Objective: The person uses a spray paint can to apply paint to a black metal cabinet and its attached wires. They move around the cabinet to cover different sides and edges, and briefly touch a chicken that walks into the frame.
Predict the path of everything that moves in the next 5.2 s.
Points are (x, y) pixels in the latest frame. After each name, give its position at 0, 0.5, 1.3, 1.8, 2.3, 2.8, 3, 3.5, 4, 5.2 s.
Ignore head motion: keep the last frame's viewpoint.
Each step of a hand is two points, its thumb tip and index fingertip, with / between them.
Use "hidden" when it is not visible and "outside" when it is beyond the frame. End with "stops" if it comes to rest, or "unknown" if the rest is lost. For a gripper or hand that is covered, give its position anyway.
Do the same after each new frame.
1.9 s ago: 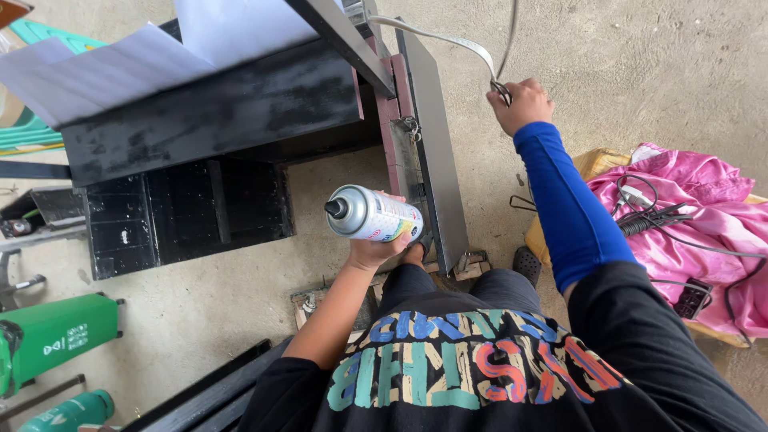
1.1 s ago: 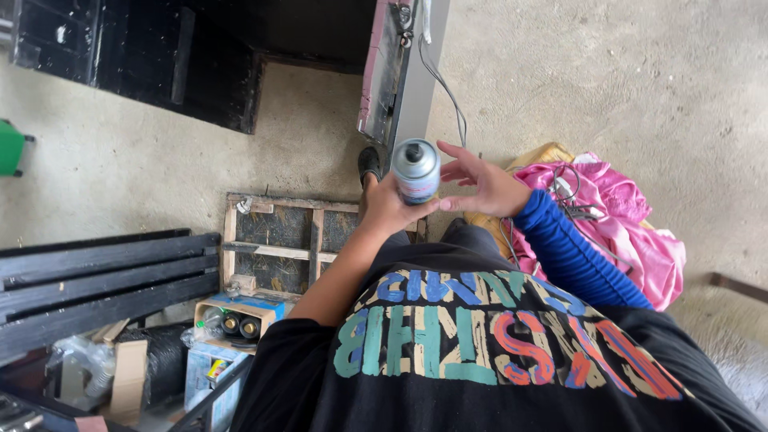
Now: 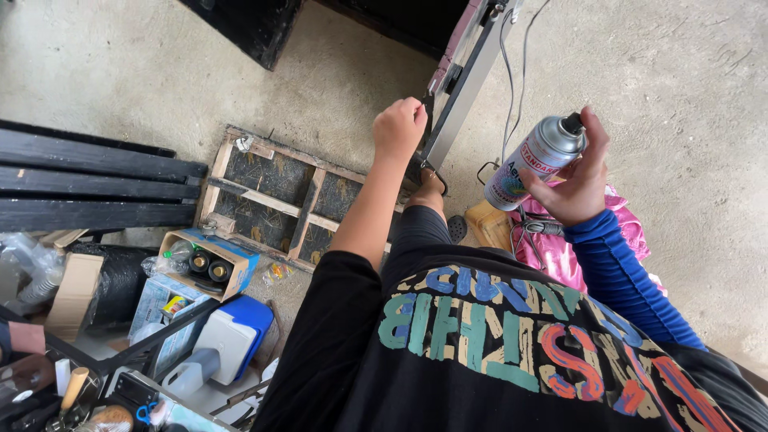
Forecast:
spray paint can: (534, 162) (546, 153) (542, 153) (543, 154) (542, 157) (555, 158) (556, 158) (557, 161) (561, 166) (502, 143)
left hand: (427, 99)/(421, 101) (436, 89)/(430, 98) (434, 91)/(428, 98) (433, 91)/(427, 98) (435, 92)/(429, 99) (436, 95)/(428, 97) (437, 90)/(430, 96) (437, 91)/(430, 98) (429, 88)/(422, 93) (326, 122)/(297, 104)
right hand: (526, 172)/(589, 115) (536, 162)/(607, 108) (530, 163)/(600, 111) (529, 163)/(602, 114) (529, 166)/(602, 116) (541, 166)/(618, 119) (542, 167)/(616, 120) (543, 170)/(619, 124) (547, 174)/(625, 130) (483, 145)/(508, 87)

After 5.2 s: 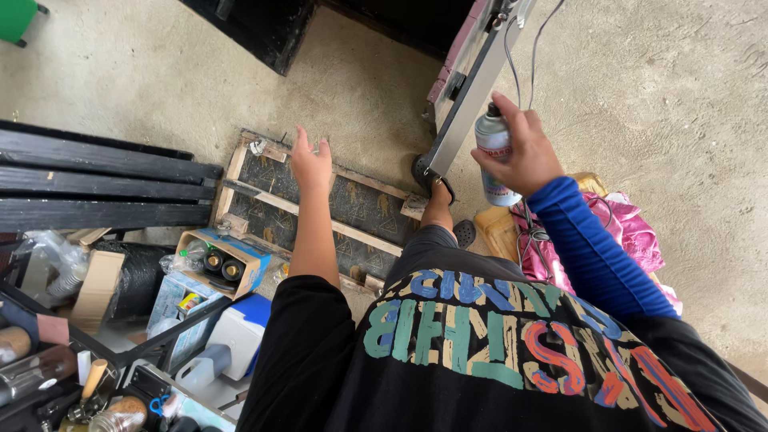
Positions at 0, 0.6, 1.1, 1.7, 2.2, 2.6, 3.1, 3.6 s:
spray paint can: (496, 154) (465, 129) (488, 104) (478, 124) (504, 62) (513, 55) (507, 53) (500, 49)
right hand: (478, 155)/(500, 98) (450, 143)/(451, 96) (475, 117)/(482, 67) (467, 140)/(470, 94) (487, 72)/(497, 19) (496, 61)/(507, 9) (490, 66)/(499, 11) (485, 57)/(495, 1)

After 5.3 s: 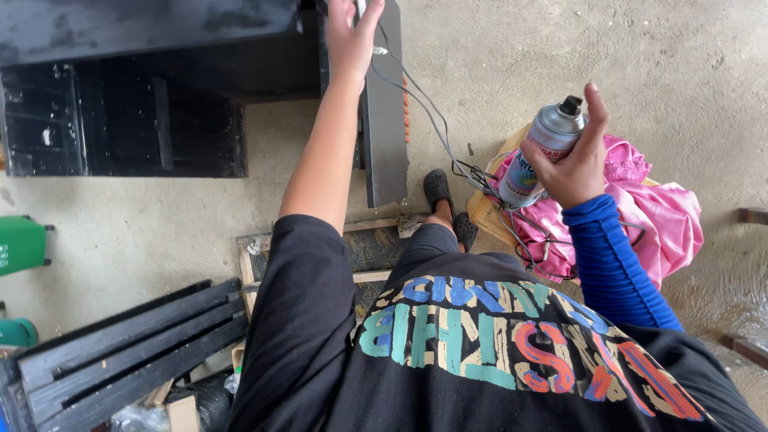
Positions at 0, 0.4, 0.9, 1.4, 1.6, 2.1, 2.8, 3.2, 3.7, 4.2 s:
spray paint can: (542, 152) (525, 61) outside outside outside outside outside outside outside outside
dark grey power cord: (414, 84) (304, 24) (269, 26) (271, 30) (257, 32) (279, 100) (309, 129) (318, 128) (318, 115) (315, 111)
left hand: outside (359, 53)/(360, 61) (355, 72)/(352, 81) (343, 57)/(341, 68) (338, 42)/(336, 53) (347, 11)/(351, 30) (365, 30)/(372, 47) (371, 42)/(375, 55) stops
right hand: (524, 145)/(592, 93) (500, 65)/outside (451, 16)/outside outside outside outside outside outside outside outside

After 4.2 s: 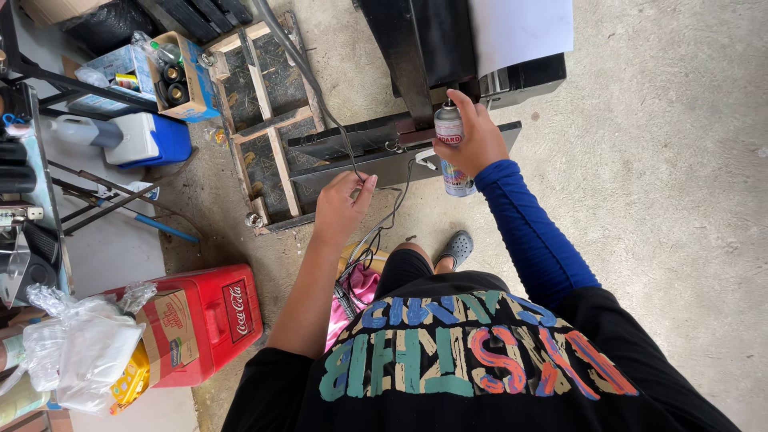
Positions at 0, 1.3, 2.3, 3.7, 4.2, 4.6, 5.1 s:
spray paint can: (452, 146) (468, 143) (459, 148) (482, 173) (484, 178) (463, 188) (455, 190)
flat white cable: (425, 155) (425, 155) (425, 155) (425, 155) (466, 140) (489, 122) (494, 122)
dark grey power cord: (337, 122) (369, 130) (373, 135) (405, 135) (418, 134) (408, 153) (429, 160)
left hand: (374, 179)/(369, 182) (370, 182)/(365, 185) (367, 182)/(361, 185) (397, 176)/(389, 183) (441, 193)/(433, 157) (450, 246)/(453, 192) (457, 252)/(456, 203)
right hand: (437, 143)/(452, 92) (455, 134)/(483, 86) (446, 140)/(464, 89) (468, 165)/(496, 119) (469, 172)/(496, 125) (448, 182)/(468, 136) (438, 183)/(454, 136)

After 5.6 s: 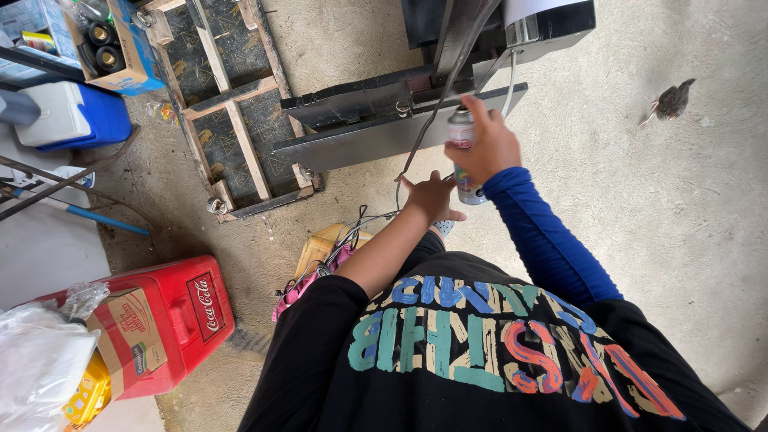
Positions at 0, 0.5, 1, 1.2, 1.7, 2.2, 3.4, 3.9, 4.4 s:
spray paint can: (464, 151) (436, 143) (467, 144) (497, 135) (500, 123) (492, 129) (497, 153) (530, 153) (472, 153)
flat white cable: (511, 84) (505, 97) (502, 81) (467, 115) (495, 85) (524, 55) (531, 68) (515, 111) (540, 97)
dark grey power cord: (428, 120) (417, 124) (414, 116) (440, 108) (457, 114) (438, 107) (463, 126) (443, 116) (364, 118)
left hand: (464, 222)/(456, 179) (459, 223)/(444, 183) (460, 200)/(444, 151) (464, 167)/(438, 121) (480, 187)/(476, 142) (474, 194)/(480, 155) (487, 201)/(483, 161) (465, 193)/(463, 164) (452, 204)/(452, 166)
right hand: (446, 149)/(462, 96) (419, 145)/(432, 90) (448, 139)/(476, 80) (479, 125)/(511, 69) (483, 110)/(510, 56) (473, 121)/(495, 63) (477, 148)/(498, 95) (516, 143)/(562, 108) (457, 146)/(491, 114)

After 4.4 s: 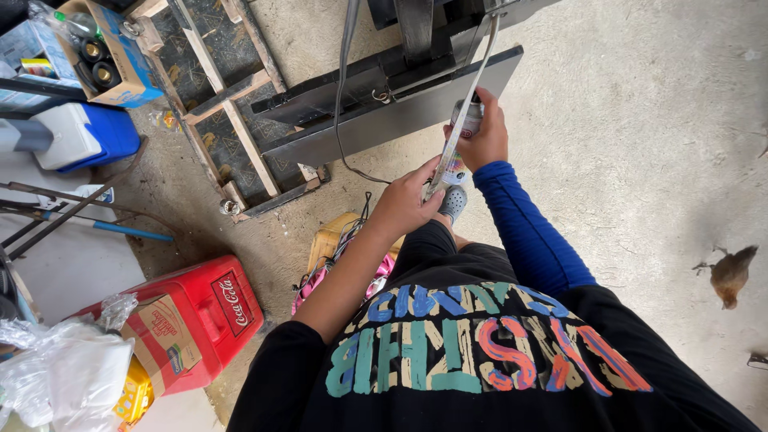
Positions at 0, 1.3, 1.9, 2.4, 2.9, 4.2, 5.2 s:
spray paint can: (463, 134) (478, 131) (428, 134) (470, 146) (460, 148) (498, 171) (400, 156)
flat white cable: (466, 106) (465, 108) (458, 107) (470, 100) (485, 54) (464, 112) (462, 123)
dark grey power cord: (337, 114) (307, 124) (310, 131) (332, 124) (381, 158) (367, 151) (330, 147)
left hand: (442, 195)/(440, 154) (441, 193)/(441, 155) (431, 188)/(430, 151) (438, 183)/(438, 156) (453, 198)/(453, 163) (443, 199)/(445, 162) (438, 211)/(443, 179)
right hand: (447, 128)/(480, 89) (460, 123)/(498, 86) (410, 145)/(437, 102) (452, 137)/(488, 98) (437, 133)/(451, 75) (473, 158)/(523, 116) (378, 153)/(408, 123)

